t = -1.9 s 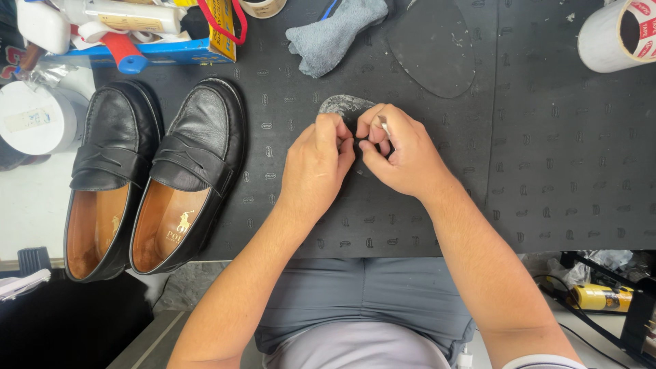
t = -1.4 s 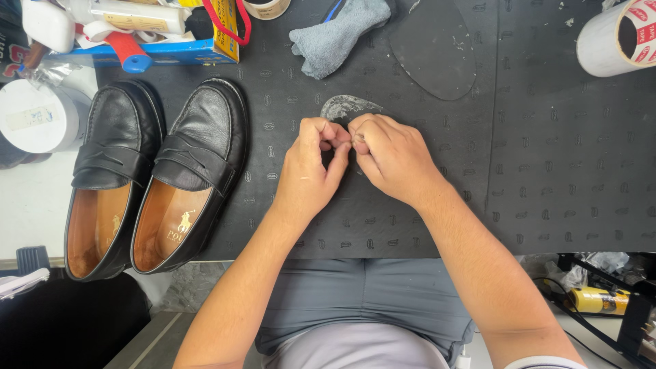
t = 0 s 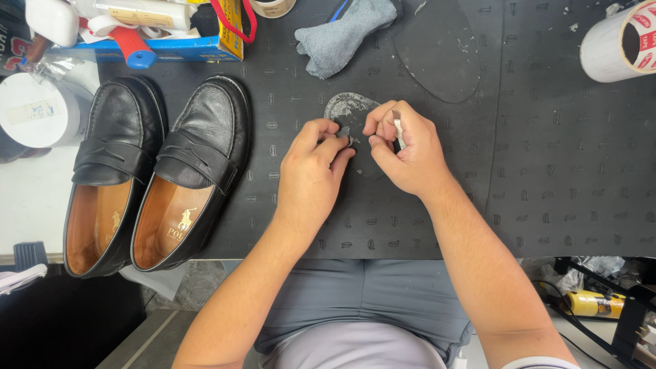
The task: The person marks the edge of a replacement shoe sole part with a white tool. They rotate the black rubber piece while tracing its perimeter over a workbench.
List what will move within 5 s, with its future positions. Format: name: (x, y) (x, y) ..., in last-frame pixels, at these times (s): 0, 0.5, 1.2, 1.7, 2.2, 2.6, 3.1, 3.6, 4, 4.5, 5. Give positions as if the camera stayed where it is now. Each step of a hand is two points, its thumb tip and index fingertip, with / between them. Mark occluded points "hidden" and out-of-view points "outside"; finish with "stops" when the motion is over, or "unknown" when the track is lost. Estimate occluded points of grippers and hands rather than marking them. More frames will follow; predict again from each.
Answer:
black rubber heel piece with grey residue: (362, 131) (362, 129) (361, 132) (355, 164) (349, 162) (351, 168) (355, 167) (356, 165) (354, 166) (357, 165) (360, 140)
slim white tool: (400, 133) (378, 132) (396, 127) (363, 149) (365, 144) (373, 145) (385, 143) (368, 143) (365, 143) (398, 135) (412, 130)
left hand: (352, 151)/(346, 140) (320, 121)/(314, 117) (343, 153)/(336, 153) (321, 159)/(322, 149) (313, 129)/(299, 118) (331, 167)/(320, 151) (324, 158)/(324, 155) (326, 160)/(323, 144) (321, 140)/(314, 128) (356, 181)/(325, 144) (344, 152)/(321, 118)
right hand: (375, 138)/(384, 133) (355, 159)/(379, 142) (368, 147)/(385, 130) (339, 176)/(368, 163) (337, 174)/(358, 157) (349, 161)/(362, 154) (365, 149)/(378, 152) (341, 178)/(353, 151) (339, 182)/(359, 154) (369, 142)/(383, 137) (379, 139)/(407, 126)

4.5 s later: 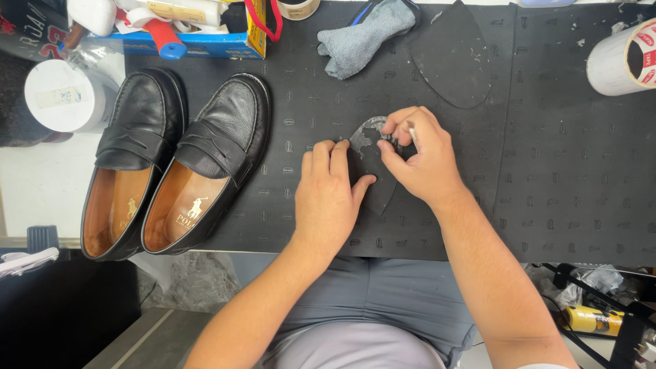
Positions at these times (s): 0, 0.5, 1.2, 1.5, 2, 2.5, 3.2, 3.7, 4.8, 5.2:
black rubber heel piece with grey residue: (373, 164) (379, 140) (382, 143) (382, 145) (384, 147) (383, 148) (379, 148) stops
slim white tool: (414, 137) (429, 132) (421, 141) (421, 146) (420, 149) (416, 152) stops
left hand: (372, 179)/(345, 142) (363, 150)/(343, 117) (363, 146)/(359, 137) (365, 146)/(362, 134) (370, 147)/(364, 135) (368, 153)/(368, 136) (362, 145)/(361, 131) (366, 142)/(364, 133) (365, 147)/(358, 133) (365, 146)/(359, 141)
right hand: (385, 143)/(400, 138) (396, 139)/(424, 128) (388, 145)/(420, 133) (388, 149)/(419, 138) (383, 149)/(413, 148) (382, 153)/(408, 153) (384, 153)/(413, 147) stops

